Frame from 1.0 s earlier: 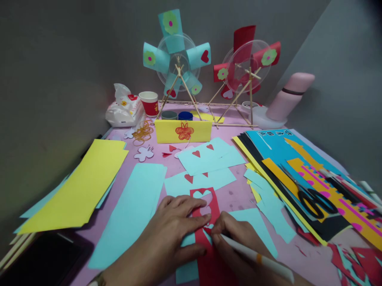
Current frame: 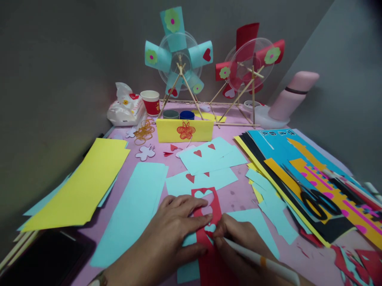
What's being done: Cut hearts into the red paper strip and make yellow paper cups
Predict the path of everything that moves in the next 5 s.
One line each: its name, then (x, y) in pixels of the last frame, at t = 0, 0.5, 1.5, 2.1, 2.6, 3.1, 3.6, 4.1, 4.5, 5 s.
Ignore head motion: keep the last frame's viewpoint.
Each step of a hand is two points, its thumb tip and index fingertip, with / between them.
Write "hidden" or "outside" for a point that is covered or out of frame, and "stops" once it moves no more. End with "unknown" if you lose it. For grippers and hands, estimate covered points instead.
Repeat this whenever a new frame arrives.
white marker with red tip and orange band: (254, 257) (256, 259) (262, 265) (265, 266) (267, 260) (261, 258) (262, 256) (266, 257) (267, 259) (267, 266)
right hand: (216, 238)/(224, 251) (217, 238)/(225, 253) (221, 241)/(231, 255) (232, 237)/(230, 261) (228, 232)/(234, 252) (224, 231)/(228, 245) (227, 227)/(231, 245) (230, 230)/(235, 248) (230, 233)/(236, 252) (229, 241)/(234, 258)

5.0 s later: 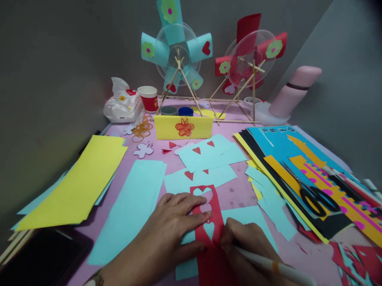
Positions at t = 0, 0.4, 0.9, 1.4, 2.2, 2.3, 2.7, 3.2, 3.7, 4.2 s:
white marker with red tip and orange band: (266, 263) (266, 263) (266, 264) (264, 259) (260, 258) (259, 258) (256, 257) (254, 258) (255, 259) (260, 261)
right hand: (228, 238)/(233, 256) (228, 239)/(234, 257) (230, 241)/(232, 261) (226, 233)/(229, 249) (222, 231)/(226, 245) (221, 231)/(225, 244) (218, 234)/(223, 244) (213, 236)/(219, 248) (218, 238)/(223, 247) (219, 237)/(228, 253)

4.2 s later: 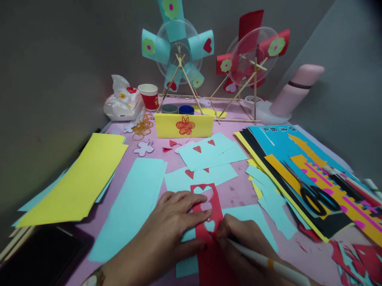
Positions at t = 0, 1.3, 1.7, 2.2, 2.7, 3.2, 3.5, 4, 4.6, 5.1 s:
right hand: (220, 235)/(228, 251) (224, 229)/(228, 243) (225, 226)/(228, 241) (226, 225)/(231, 242) (229, 228)/(233, 245) (231, 234)/(230, 252) (229, 235)/(232, 256) (222, 230)/(228, 244) (220, 233)/(225, 242) (215, 231)/(222, 242)

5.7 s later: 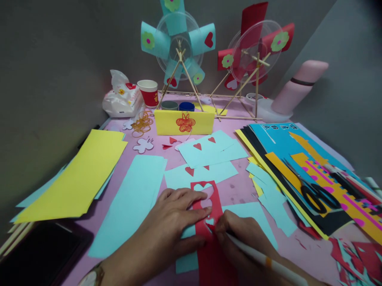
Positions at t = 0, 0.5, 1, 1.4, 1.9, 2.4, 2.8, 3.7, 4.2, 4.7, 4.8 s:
right hand: (218, 234)/(224, 242) (223, 230)/(229, 247) (228, 236)/(233, 254) (227, 235)/(233, 253) (223, 227)/(228, 243) (219, 231)/(225, 241) (219, 231)/(223, 241) (222, 230)/(227, 244) (224, 235)/(234, 249) (224, 229)/(228, 245) (223, 229)/(228, 243)

